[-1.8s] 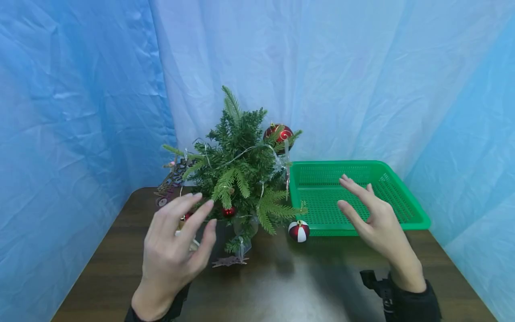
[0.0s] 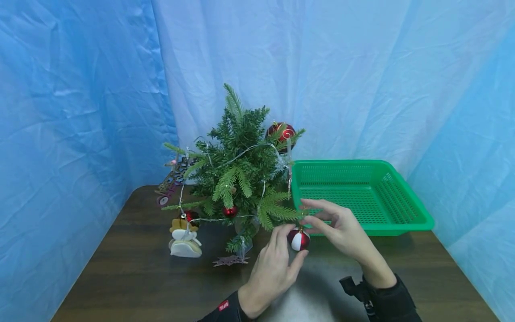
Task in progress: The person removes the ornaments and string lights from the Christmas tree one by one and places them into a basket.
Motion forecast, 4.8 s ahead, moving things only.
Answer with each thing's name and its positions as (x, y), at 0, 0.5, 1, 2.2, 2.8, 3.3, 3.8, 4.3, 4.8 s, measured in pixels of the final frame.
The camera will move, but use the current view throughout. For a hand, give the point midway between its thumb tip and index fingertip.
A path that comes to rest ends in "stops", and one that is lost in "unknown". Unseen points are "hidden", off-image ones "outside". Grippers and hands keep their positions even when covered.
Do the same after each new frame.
small red and white striped ball ornament: (299, 240) (298, 240) (298, 238) (304, 228) (301, 232) (301, 232) (303, 232) stops
left hand: (298, 238) (297, 238) (297, 238) (304, 229) (301, 231) (301, 231) (304, 233) stops
right hand: (301, 210) (300, 210) (302, 208) (309, 202) (302, 206) (305, 203) (309, 203) (318, 212) (314, 223)

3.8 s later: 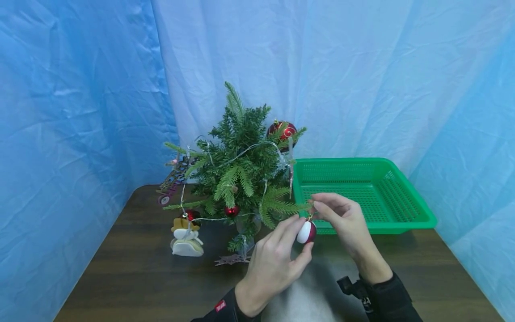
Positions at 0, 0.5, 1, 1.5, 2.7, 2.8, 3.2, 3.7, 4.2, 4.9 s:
small red and white striped ball ornament: (306, 232) (306, 232) (310, 231) (310, 232) (356, 179) (358, 179) (372, 182) (372, 181) (374, 186) (375, 189)
left hand: (306, 232) (306, 232) (307, 234) (308, 234) (327, 233) (325, 230) (324, 224) (322, 228) stops
right hand: (311, 201) (320, 211) (316, 222) (315, 222) (355, 171) (357, 171) (368, 176) (370, 177) (374, 182) unknown

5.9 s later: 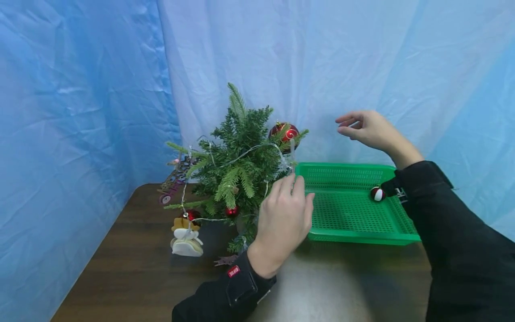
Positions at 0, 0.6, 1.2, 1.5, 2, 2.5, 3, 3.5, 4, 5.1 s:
glittery pink star ornament: (294, 170) (294, 172) (295, 173) (295, 173) (295, 171) (300, 168) (301, 166) (305, 159) (308, 155) (312, 157)
left hand: (306, 187) (294, 176) (293, 176) (293, 180) (292, 181) (295, 173) (295, 170) (299, 165) (304, 162) (308, 164)
right hand: (333, 128) (299, 139) (293, 148) (291, 149) (292, 148) (296, 146) (297, 143) (302, 133) (307, 128) (317, 135)

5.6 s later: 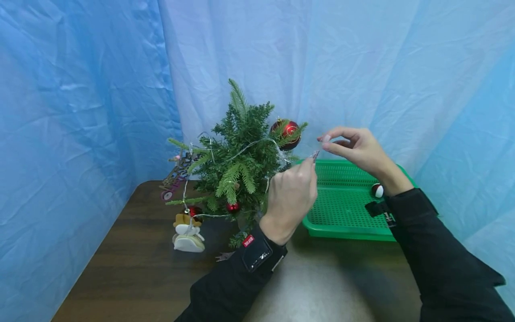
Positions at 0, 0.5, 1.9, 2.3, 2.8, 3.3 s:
glittery pink star ornament: (315, 158) (316, 163) (330, 162) (339, 164) (356, 179) (359, 187)
left hand: (310, 165) (311, 167) (323, 170) (349, 207) (330, 230) (322, 231)
right hand: (321, 146) (319, 157) (337, 151) (345, 153) (354, 167) (357, 175)

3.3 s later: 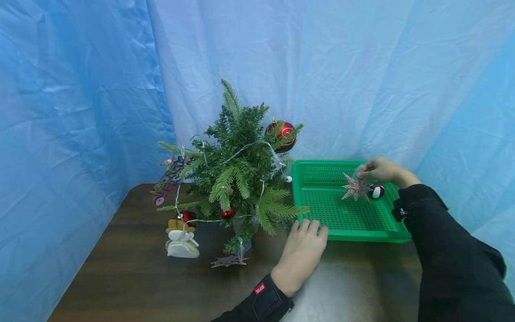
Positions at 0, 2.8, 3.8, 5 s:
glittery pink star ornament: (356, 188) (352, 206) stops
left hand: (319, 234) (316, 237) (320, 240) (321, 179)
right hand: (354, 176) (356, 197) (358, 187) (291, 114)

